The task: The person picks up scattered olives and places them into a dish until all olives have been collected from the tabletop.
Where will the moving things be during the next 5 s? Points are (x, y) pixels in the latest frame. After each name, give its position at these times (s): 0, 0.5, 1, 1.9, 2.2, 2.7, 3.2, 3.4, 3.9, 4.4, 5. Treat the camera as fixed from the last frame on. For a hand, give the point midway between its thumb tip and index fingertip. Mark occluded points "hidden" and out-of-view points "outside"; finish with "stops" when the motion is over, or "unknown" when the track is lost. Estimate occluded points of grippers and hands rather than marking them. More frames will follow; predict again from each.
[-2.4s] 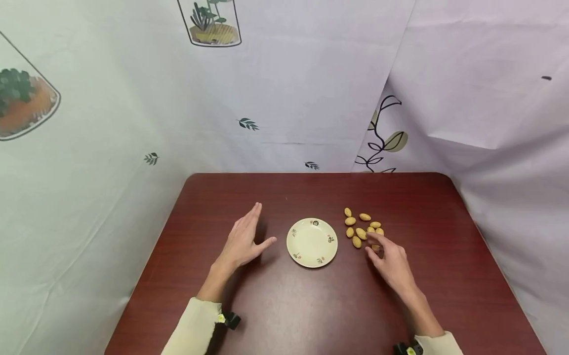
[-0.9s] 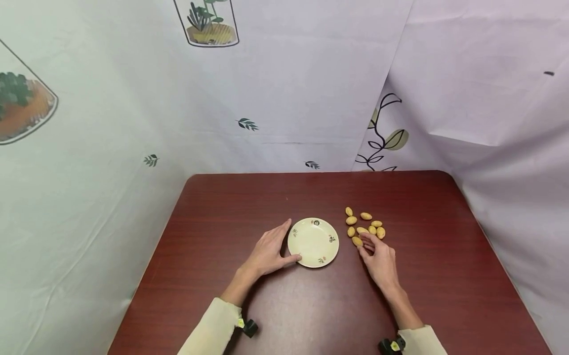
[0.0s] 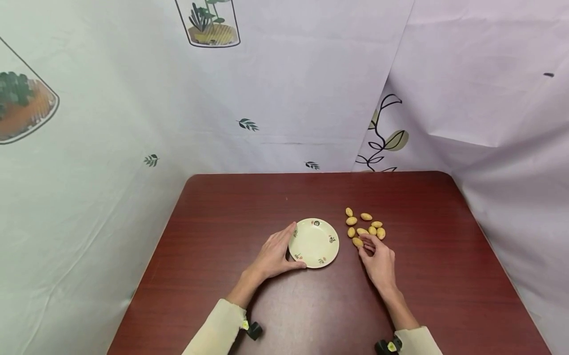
yellow olive: (357, 242) (357, 242) (358, 243) (345, 238) (336, 238) (320, 240) (310, 243) (308, 244) (305, 249) stops
right hand: (359, 244) (358, 244) (359, 244) (345, 241) (336, 241) (318, 243) (308, 246) (305, 247) (302, 251) stops

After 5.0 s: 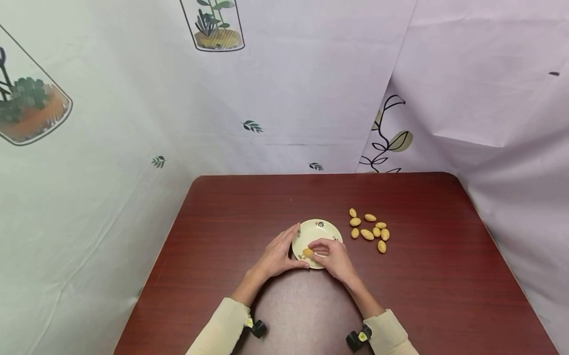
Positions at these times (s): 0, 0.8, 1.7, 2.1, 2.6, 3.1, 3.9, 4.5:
right hand: (305, 255) (306, 250) (323, 240) (340, 235) (362, 234) (381, 238) (380, 245) (381, 250)

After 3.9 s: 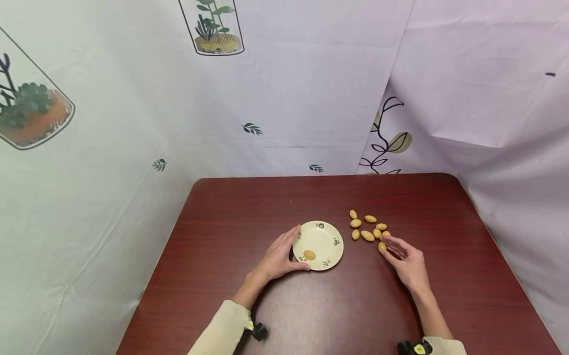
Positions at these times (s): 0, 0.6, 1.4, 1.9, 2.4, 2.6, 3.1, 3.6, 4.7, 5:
yellow olive: (382, 248) (383, 249) (383, 249) (383, 248) (385, 246) (385, 246) (379, 241) (360, 237) (331, 241) (326, 244)
right hand: (380, 246) (381, 251) (381, 250) (382, 248) (384, 246) (385, 245) (378, 241) (358, 238) (326, 244) (321, 248)

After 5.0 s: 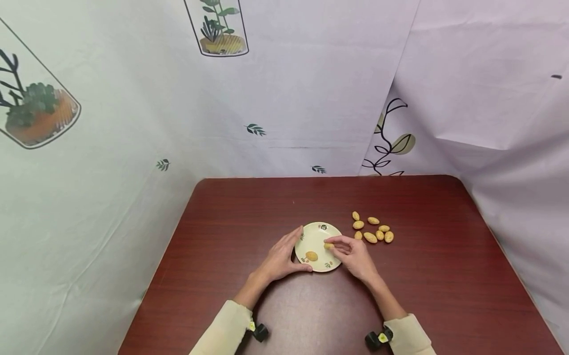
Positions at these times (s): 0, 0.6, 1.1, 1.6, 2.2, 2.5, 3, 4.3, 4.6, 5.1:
yellow olive: (329, 246) (324, 255) (323, 259) stops
right hand: (324, 249) (319, 257) (318, 261) (317, 263) (317, 265) (317, 265) (317, 263) (343, 244) (351, 241) (365, 236)

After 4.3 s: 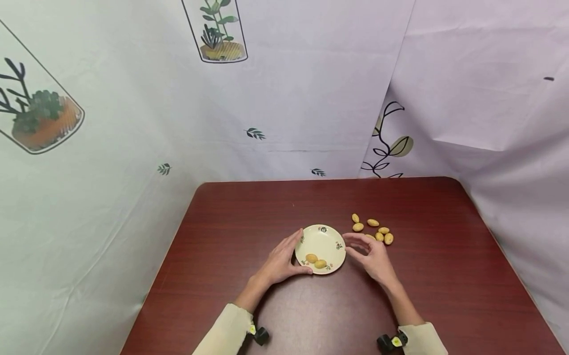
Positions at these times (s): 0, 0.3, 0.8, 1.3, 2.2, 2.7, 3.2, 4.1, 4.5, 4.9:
right hand: (342, 245) (351, 243) (364, 237) (368, 239) (366, 243) stops

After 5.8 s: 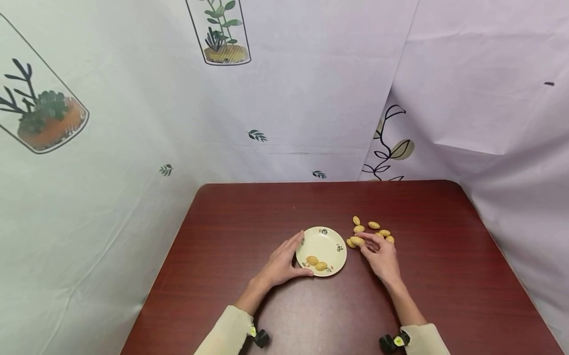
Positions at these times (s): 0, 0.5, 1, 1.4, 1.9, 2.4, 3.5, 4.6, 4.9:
yellow olive: (357, 241) (348, 241) (339, 241) (332, 243) (324, 250) (321, 255) stops
right hand: (357, 242) (346, 242) (337, 243) (329, 246) (320, 253) (318, 258) (317, 259) (326, 251) (334, 249)

